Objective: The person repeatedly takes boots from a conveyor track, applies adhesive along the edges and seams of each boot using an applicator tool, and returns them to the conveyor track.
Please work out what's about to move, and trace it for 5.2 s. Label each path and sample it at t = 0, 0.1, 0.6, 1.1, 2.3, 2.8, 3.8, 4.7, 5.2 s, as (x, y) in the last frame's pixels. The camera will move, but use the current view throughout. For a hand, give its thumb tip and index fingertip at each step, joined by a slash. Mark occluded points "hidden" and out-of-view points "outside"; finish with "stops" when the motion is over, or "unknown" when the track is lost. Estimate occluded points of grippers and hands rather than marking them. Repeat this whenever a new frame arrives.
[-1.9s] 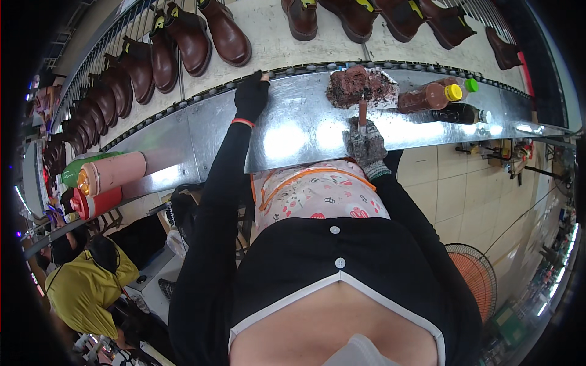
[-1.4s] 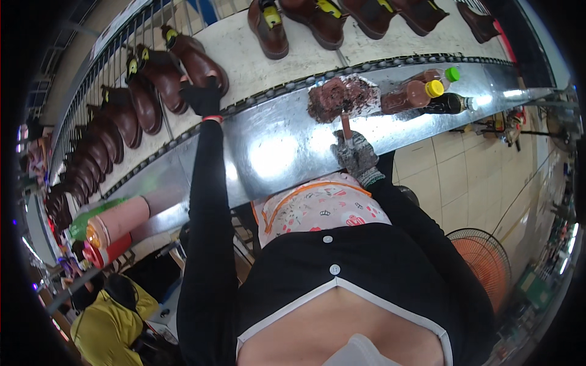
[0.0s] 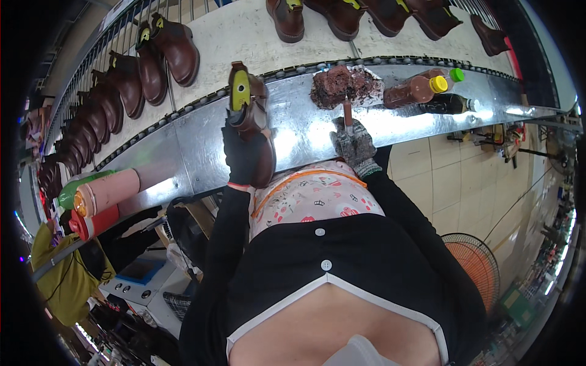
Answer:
brown leather ankle boot: (254, 124) (254, 124) (251, 127) (240, 131) (235, 149) (235, 149) (213, 130) (218, 126) (222, 120)
syringe applicator with brown adhesive: (348, 119) (348, 118) (353, 133) (347, 125) (315, 127) (312, 126) (262, 135) (291, 148) (303, 150)
left hand: (268, 131)/(239, 115) (258, 125)/(240, 114) (223, 55)/(261, 68) (167, 94)/(213, 119) (163, 141)/(227, 147) (163, 137)/(227, 143) (140, 120)/(175, 121) (144, 115)/(178, 109) (142, 115)/(174, 107)
right hand: (336, 135)/(339, 126) (337, 133)/(340, 124) (352, 145)/(358, 130) (348, 136)/(353, 118) (337, 161)/(314, 131) (348, 155)/(321, 124) (280, 149)/(267, 133) (306, 146)/(291, 147) (314, 162)/(304, 148)

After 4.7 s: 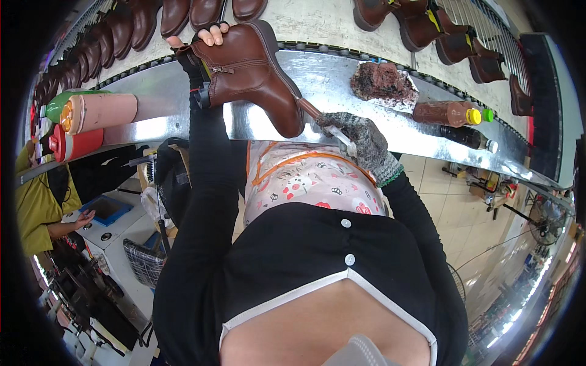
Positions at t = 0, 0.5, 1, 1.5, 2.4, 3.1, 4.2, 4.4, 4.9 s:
brown leather ankle boot: (252, 76) (254, 73) (264, 69) (270, 77) (305, 102) (315, 99) (325, 14) outside outside
syringe applicator with brown adhesive: (325, 124) (333, 130) (346, 125) (355, 116) (355, 124) (377, 158) (375, 121) (372, 118) (373, 123)
left hand: (173, 40)/(215, 44) (168, 41)/(209, 43) (209, 28)/(218, 25) (223, 51)/(190, 50) (293, 137)/(283, 110) (304, 122)/(301, 106) (312, 14)/(311, 15) outside outside
right hand: (344, 126)/(324, 122) (341, 144)/(332, 128) (391, 115)/(346, 117) (398, 109)/(355, 106) (377, 127)/(351, 116) (390, 170)/(375, 159) (375, 124)/(368, 116) (368, 124)/(364, 116) (376, 125)/(364, 119)

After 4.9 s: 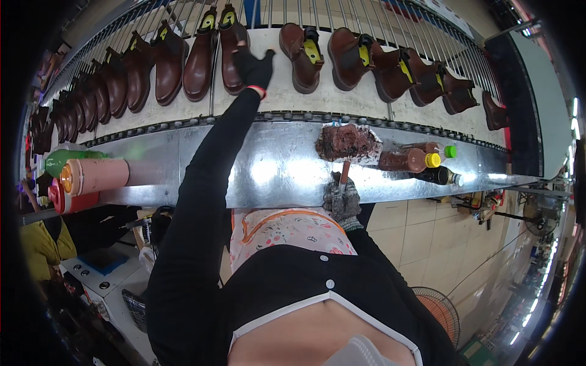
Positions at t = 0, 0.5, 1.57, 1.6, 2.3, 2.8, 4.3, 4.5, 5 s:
brown leather ankle boot: (233, 50) (242, 50) (259, 155) (258, 157) (256, 160) (261, 169) (267, 179) (261, 175) (237, 154)
syringe applicator with brown adhesive: (344, 178) (346, 183) (344, 180) (344, 180) (352, 176) (355, 178) (331, 193) (325, 193) (289, 174)
left hand: (276, 50)/(239, 42) (254, 47)/(232, 42) (244, 139)/(238, 125) (234, 132)/(235, 118) (234, 88)/(257, 110) (179, 178)/(240, 167) (192, 198)/(249, 185) (183, 184)/(241, 177) (157, 130)/(203, 138)
right hand: (347, 180)/(336, 176) (345, 187)/(337, 180) (338, 186)/(345, 172) (338, 187)/(349, 172) (350, 184)/(355, 169) (353, 186)/(363, 171) (349, 230)/(335, 192) (362, 234)/(328, 187) (317, 196)/(293, 169)

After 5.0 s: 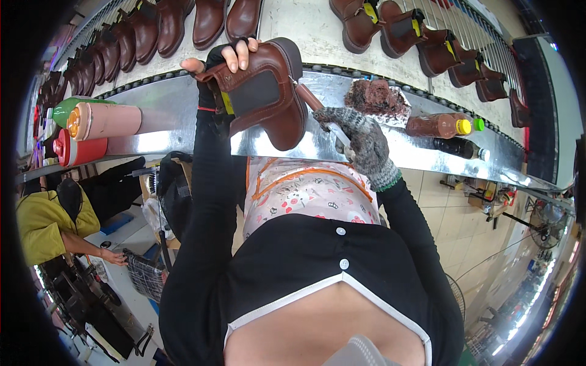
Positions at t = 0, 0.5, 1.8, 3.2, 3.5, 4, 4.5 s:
brown leather ankle boot: (266, 93) (253, 89) (262, 87) (288, 112) (289, 114) (296, 113) (297, 106)
syringe applicator with brown adhesive: (323, 114) (319, 125) (337, 136) (330, 126) (334, 137) (353, 159) (358, 167)
left hand: (178, 66)/(230, 73) (171, 57)/(209, 57) (206, 50)/(208, 45) (266, 139)/(246, 121) (273, 149)/(268, 126) (288, 143)/(284, 124) (284, 126)/(286, 112)
right hand: (354, 137)/(326, 112) (322, 141)/(316, 124) (379, 124)/(336, 125) (333, 147)/(326, 121) (353, 143)/(331, 130) (356, 172)/(348, 159) (369, 188)/(357, 169)

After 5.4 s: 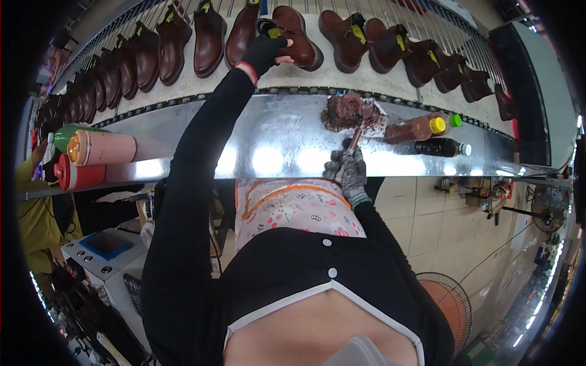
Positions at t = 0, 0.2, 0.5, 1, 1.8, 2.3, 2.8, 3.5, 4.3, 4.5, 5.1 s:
brown leather ankle boot: (295, 40) (301, 34) (319, 35) stops
brown leather ankle boot: (242, 35) (242, 35) (242, 35) (247, 33) (220, 113) stops
syringe applicator with brown adhesive: (353, 145) (353, 144) (352, 147) (353, 152) (350, 147) (351, 146) (351, 151) (352, 150) (354, 145) (357, 155) (364, 154)
left hand: (289, 39)/(285, 38) (314, 33)/(289, 30) (314, 27)/(280, 19) (260, 48)/(236, 30) (233, 132)/(210, 115) (313, 82)/(299, 61) (323, 72)/(303, 52) (325, 70)/(306, 52) (175, 62)/(193, 55) (187, 55)/(211, 57) (205, 46)/(222, 77)
right hand: (344, 152)/(346, 145) (340, 153)/(345, 145) (340, 154)/(345, 145) (342, 159)/(346, 151) (344, 152)/(343, 147) (337, 156)/(343, 146) (336, 158)/(344, 148) (338, 158)/(344, 147) (344, 156)/(348, 147) (348, 162)/(358, 152) (361, 161)/(368, 147)

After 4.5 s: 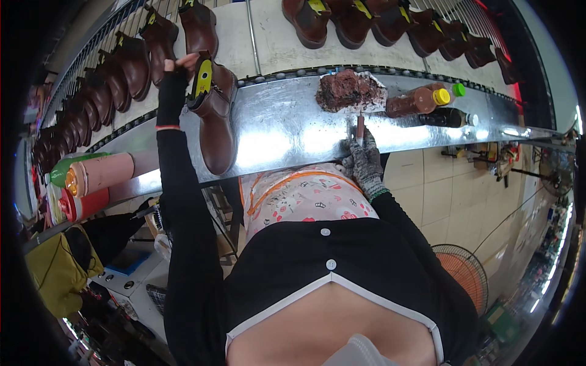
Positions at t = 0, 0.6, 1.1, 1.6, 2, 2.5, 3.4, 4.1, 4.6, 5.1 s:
brown leather ankle boot: (215, 112) (215, 115) (255, 118) (263, 122) (264, 122) (259, 118) (229, 111) (228, 111) (234, 104) (245, 96)
syringe applicator with brown adhesive: (360, 132) (367, 131) (367, 126) (339, 125) (336, 123) (321, 120) (273, 122) (296, 139) (311, 145) (326, 137)
left hand: (167, 60)/(192, 55) (182, 49)/(206, 75) (169, 96)/(223, 124) (182, 102)/(241, 129) (184, 103)/(242, 131) (175, 93)/(230, 120) (147, 94)/(183, 102) (147, 93)/(177, 98) (148, 86)/(179, 83) (186, 62)/(199, 58)
right hand: (351, 140)/(361, 128) (364, 139)/(370, 123) (371, 135)/(371, 129) (355, 155)/(339, 124) (353, 155)/(331, 125) (361, 154)/(327, 118) (294, 138)/(276, 125) (303, 153)/(293, 138) (316, 165)/(311, 145) (363, 117)/(323, 126)

